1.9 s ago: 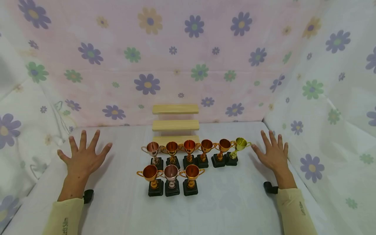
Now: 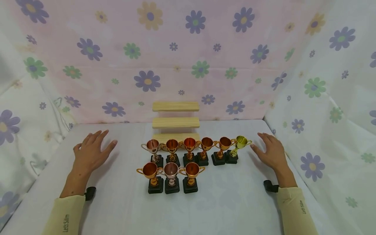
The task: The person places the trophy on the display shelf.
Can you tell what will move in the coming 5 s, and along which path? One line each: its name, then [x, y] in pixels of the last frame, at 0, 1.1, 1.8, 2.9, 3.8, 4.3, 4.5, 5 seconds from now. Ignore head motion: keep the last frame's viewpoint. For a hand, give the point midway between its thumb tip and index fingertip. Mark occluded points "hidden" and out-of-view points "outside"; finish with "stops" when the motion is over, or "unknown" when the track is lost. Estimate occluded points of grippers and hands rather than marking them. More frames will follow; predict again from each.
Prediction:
left hand: [108, 136] [125, 135] [139, 133] [146, 142] stops
right hand: [251, 140] [249, 138] [249, 134] [239, 143] [234, 145] [235, 145] [236, 144] [240, 140]

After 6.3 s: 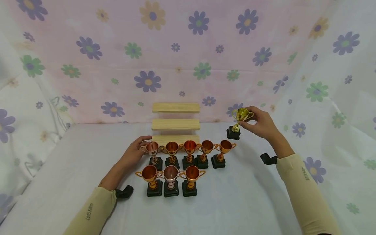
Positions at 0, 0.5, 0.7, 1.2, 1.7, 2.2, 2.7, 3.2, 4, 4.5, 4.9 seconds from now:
gold trophy: [239, 122] [231, 113] [228, 111] [219, 105] [210, 100] [200, 97] [192, 95] [182, 94] [171, 93] [166, 94] [165, 93]
right hand: [236, 118] [229, 109] [226, 106] [216, 100] [207, 96] [196, 93] [188, 91] [178, 89] [167, 87] [163, 88] [161, 87]

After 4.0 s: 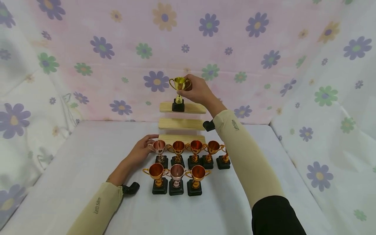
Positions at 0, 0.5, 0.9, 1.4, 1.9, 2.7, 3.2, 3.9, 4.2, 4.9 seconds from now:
gold trophy: [179, 93] [175, 94] [174, 93] [171, 93] stops
right hand: [176, 88] [171, 88] [169, 87] [167, 88] [165, 88] [170, 90] [180, 90] [194, 100] [200, 108] [221, 131]

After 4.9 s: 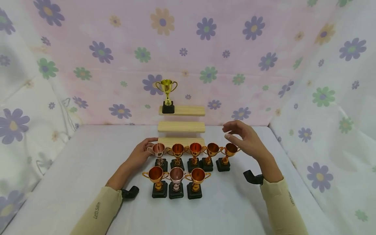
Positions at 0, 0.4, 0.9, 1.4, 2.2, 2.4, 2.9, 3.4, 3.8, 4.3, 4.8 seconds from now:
bronze trophy: [227, 157] [227, 157] [227, 157] [227, 157] [233, 151] [233, 147] [232, 132] [225, 121] [220, 116] [212, 110] [201, 104]
right hand: [220, 133] [225, 144] [225, 151] [225, 152] [230, 145] [231, 141] [230, 126] [224, 115] [216, 110] [209, 103] [199, 97]

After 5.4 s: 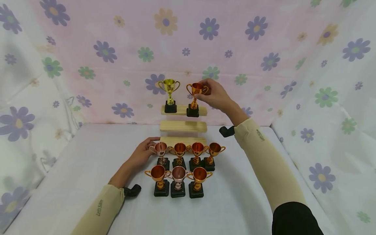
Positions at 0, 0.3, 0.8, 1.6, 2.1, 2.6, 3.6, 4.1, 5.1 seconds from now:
bronze trophy: [195, 99] [193, 99] [190, 98] [186, 96] stops
right hand: [192, 91] [189, 90] [186, 89] [183, 87] [183, 87] [183, 90] [211, 122] [212, 142] [210, 152]

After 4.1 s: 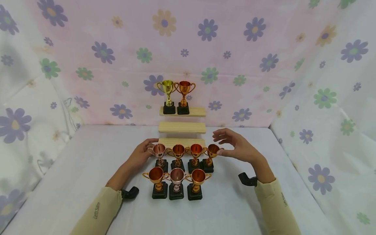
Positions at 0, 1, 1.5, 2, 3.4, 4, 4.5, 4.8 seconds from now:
bronze trophy: [210, 158] [211, 157] [213, 156] [216, 151] [217, 119] [213, 108] [208, 103] [206, 101]
right hand: [211, 143] [209, 153] [210, 150] [214, 145] [216, 111] [212, 100] [207, 94] [204, 92]

